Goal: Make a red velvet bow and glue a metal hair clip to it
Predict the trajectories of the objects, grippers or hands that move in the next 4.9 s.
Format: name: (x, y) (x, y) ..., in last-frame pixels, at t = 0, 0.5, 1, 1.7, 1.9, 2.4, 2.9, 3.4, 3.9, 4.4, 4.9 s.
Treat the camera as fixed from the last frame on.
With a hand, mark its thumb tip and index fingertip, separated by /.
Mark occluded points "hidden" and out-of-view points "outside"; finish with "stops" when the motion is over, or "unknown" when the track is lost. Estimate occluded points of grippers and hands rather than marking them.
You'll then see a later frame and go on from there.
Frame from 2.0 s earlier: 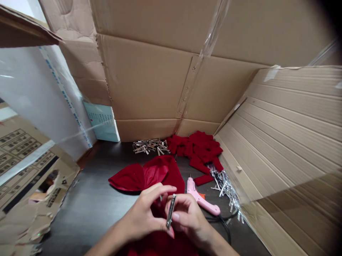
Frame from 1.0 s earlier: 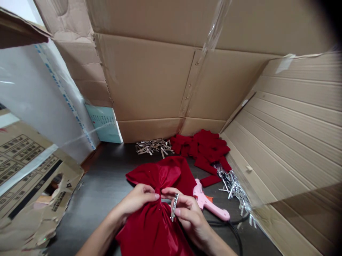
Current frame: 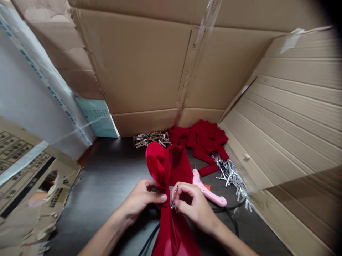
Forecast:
left hand: (168, 200)/(166, 194) (172, 202)/(164, 196) (174, 203)/(168, 198) (174, 204)/(168, 197) (175, 205)/(168, 198) (167, 198)/(169, 185) (168, 196)/(171, 186) (168, 197)/(171, 184) (169, 198)/(171, 182) (169, 196)/(172, 183) (171, 197)/(175, 192)
right hand: (176, 202)/(178, 205) (179, 206)/(178, 208) (179, 208)/(179, 210) (178, 209)/(178, 211) (178, 209)/(178, 210) (176, 200)/(173, 189) (174, 213)/(165, 183) (172, 216)/(166, 186) (173, 216)/(168, 188) (177, 223)/(171, 180) (176, 221)/(169, 186)

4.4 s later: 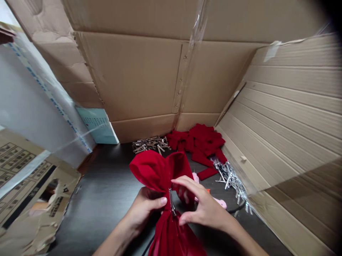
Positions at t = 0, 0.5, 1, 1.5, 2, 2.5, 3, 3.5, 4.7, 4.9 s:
metal hair clip: (172, 203) (173, 205) (172, 206) (173, 208) (174, 203) (171, 205) (171, 207) (172, 210) (176, 205) (176, 207)
left hand: (169, 201)/(171, 188) (171, 202)/(174, 196) (170, 206)/(172, 199) (172, 207)/(172, 201) (174, 200)/(177, 196) (178, 209)/(175, 207) (176, 209)/(167, 202) (178, 214)/(170, 203) (180, 219)/(173, 198) (179, 221)/(174, 200)
right hand: (177, 228)/(170, 184) (176, 226)/(168, 190) (176, 231)/(166, 196) (177, 234)/(165, 197) (176, 227)/(168, 189) (173, 230)/(167, 192) (172, 206)/(176, 210) (167, 203)/(170, 205) (173, 191)/(175, 197) (171, 195)/(171, 195)

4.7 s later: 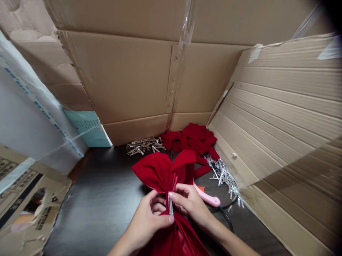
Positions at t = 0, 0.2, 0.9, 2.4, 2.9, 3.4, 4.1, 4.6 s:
red velvet bow: (168, 206) (169, 208) (167, 211) (162, 204) stops
metal hair clip: (170, 207) (171, 209) (170, 213) (164, 205) stops
left hand: (176, 221)/(169, 200) (175, 223)/(169, 202) (175, 220)/(163, 209) (165, 202)/(165, 197) (162, 200)/(160, 208) (163, 201)/(166, 192) (175, 210)/(179, 225) (147, 183)/(147, 197)
right hand: (168, 193)/(171, 199) (166, 198)/(166, 197) (164, 202)/(170, 205) (175, 195)/(170, 186) (178, 197)/(179, 204) (195, 182)/(191, 193) (194, 199)/(181, 208) (197, 185)/(180, 173)

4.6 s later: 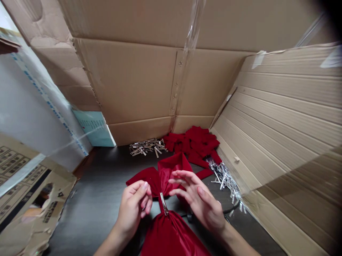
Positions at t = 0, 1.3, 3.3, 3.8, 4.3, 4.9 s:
red velvet bow: (162, 203) (162, 203) hidden (150, 194) (140, 185) (143, 186)
metal hair clip: (164, 203) (164, 203) hidden (149, 193) (138, 183) (142, 186)
left hand: (149, 182)/(149, 195) (113, 167)/(107, 164) unknown
right hand: (198, 186)/(182, 174) (186, 183)/(184, 189) (196, 173)/(194, 175) (174, 203)/(170, 196) (172, 209)/(165, 209) (175, 204)/(173, 194)

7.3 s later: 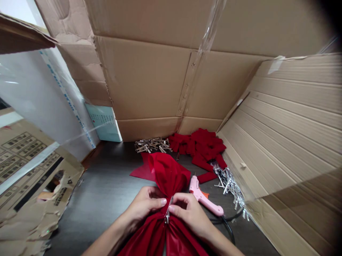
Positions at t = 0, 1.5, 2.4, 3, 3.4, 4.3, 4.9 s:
red velvet bow: (166, 208) (165, 213) (166, 217) (168, 222) (169, 221) (169, 222) (165, 222)
metal hair clip: (168, 210) (167, 214) (169, 224) (171, 236) (172, 235) (172, 236) (168, 231)
left hand: (169, 201)/(166, 200) (167, 221)/(162, 216) (168, 193)/(167, 186) (170, 197)/(171, 182) (169, 196)/(172, 184) (172, 197)/(170, 188) (167, 193)/(165, 184)
right hand: (168, 205)/(170, 207) (167, 203)/(171, 213) (173, 208)/(166, 208) (175, 198)/(172, 195) (178, 198)/(171, 192) (173, 200)/(174, 205) (202, 175)/(203, 177)

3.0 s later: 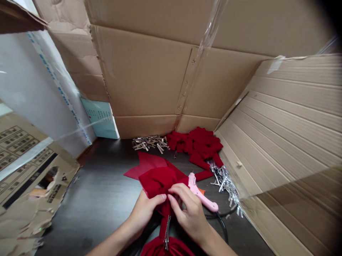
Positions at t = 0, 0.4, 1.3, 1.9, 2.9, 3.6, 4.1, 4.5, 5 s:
red velvet bow: (165, 219) (165, 218) (165, 219) (161, 219) (165, 206) (164, 207) (165, 209) (164, 208) (163, 205)
metal hair clip: (167, 233) (168, 232) (168, 233) (164, 228) (167, 207) (165, 208) (165, 210) (165, 210) (164, 205)
left hand: (166, 195)/(168, 179) (166, 194)/(169, 181) (169, 195)/(167, 186) (164, 191)/(162, 181) (166, 188)/(165, 194) (170, 197)/(164, 202) (170, 202)/(162, 202) (170, 201)/(165, 202) (169, 199)/(164, 199)
right hand: (172, 196)/(168, 193) (174, 195)/(168, 189) (169, 197)/(170, 203) (199, 173)/(200, 175) (164, 212)/(167, 204) (160, 210)/(161, 217) (161, 213)/(160, 214) (161, 213)/(158, 216) (160, 209)/(156, 213)

